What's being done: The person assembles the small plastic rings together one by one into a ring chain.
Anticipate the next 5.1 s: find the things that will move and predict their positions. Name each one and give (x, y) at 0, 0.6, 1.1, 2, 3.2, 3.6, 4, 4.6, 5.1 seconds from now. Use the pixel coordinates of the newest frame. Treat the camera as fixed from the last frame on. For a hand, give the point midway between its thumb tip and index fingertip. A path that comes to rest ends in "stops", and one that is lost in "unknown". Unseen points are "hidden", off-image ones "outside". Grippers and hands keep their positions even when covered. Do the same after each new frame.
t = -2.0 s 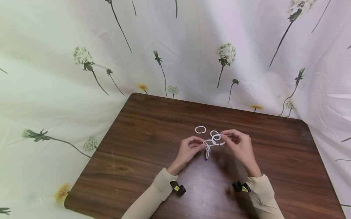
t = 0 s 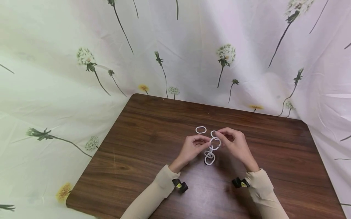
white plastic ring: (215, 134) (215, 134) (215, 134) (215, 135) (217, 135) (218, 136) (217, 137) (220, 138) (221, 139)

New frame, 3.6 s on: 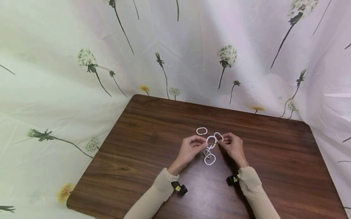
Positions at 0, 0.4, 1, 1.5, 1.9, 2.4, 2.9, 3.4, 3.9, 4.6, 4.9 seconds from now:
white plastic ring: (219, 137) (218, 139) (221, 140) (221, 141) (220, 141) (219, 142) (218, 142) (219, 143) (217, 145) (217, 135) (216, 134)
right hand: (213, 139) (214, 138) (215, 137) (217, 138) (216, 137) (214, 138) (214, 138) (214, 139) (212, 140) (215, 133) (213, 132)

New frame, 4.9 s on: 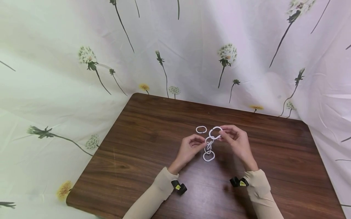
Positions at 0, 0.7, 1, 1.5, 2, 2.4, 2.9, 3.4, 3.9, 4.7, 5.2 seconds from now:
white plastic ring chain: (210, 146) (209, 145) (207, 144) (206, 145) (204, 145) (202, 146) stops
white plastic ring: (216, 133) (214, 132) (212, 132) (210, 132) (207, 132) (204, 132) (202, 133) stops
left hand: (199, 142) (197, 136) (198, 134) (198, 134) (195, 134) (192, 134) (190, 135) stops
right hand: (213, 130) (212, 129) (209, 130) (207, 131) (208, 126) (207, 124) (203, 125) (201, 126) (199, 127) (196, 127) (195, 128)

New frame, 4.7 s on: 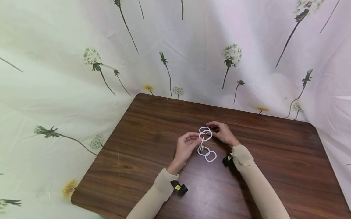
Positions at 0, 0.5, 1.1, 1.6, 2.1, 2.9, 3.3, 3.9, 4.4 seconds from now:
white plastic ring: (205, 130) (205, 130) (204, 130) (207, 130) (212, 132) (217, 126) (214, 127) (209, 129) (207, 130)
right hand: (200, 128) (199, 129) (199, 130) (202, 130) (208, 130) (213, 126) (211, 127) (205, 129) (203, 130)

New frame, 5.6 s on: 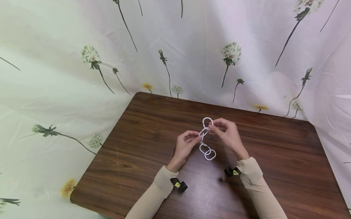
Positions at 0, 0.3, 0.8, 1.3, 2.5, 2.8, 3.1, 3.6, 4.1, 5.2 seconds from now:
white plastic ring chain: (205, 141) (204, 140) (204, 140) (202, 141) (199, 140) (199, 141) (200, 143) (201, 144) (202, 144) (212, 137)
white plastic ring: (204, 132) (203, 132) hidden hidden (196, 131) (194, 132) (194, 132) (193, 134) (193, 134) (197, 135)
white plastic ring: (208, 123) (207, 123) (204, 124) (203, 125) (195, 123) (193, 123) (192, 124) (191, 126) (189, 126) (189, 130)
left hand: (193, 136) (192, 135) (192, 127) (192, 123) (184, 121) (183, 123) (181, 123) (180, 125) stops
right hand: (203, 126) (202, 125) (199, 126) (197, 128) (206, 146) (207, 149) (209, 151) (214, 152) (219, 150) (233, 139)

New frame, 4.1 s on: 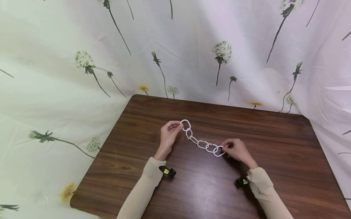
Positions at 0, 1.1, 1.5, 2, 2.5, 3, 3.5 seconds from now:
white plastic ring chain: (199, 142) (209, 136) (212, 134) (212, 135) stops
white plastic ring: (189, 133) (193, 134) (197, 134) stops
white plastic ring: (185, 125) (186, 129) (188, 130) (190, 130) (198, 133) stops
left hand: (175, 124) (176, 127) (178, 128) (180, 128) (182, 128) (182, 129) (187, 128)
right hand: (216, 148) (230, 137) (233, 136) (233, 136) (230, 136) stops

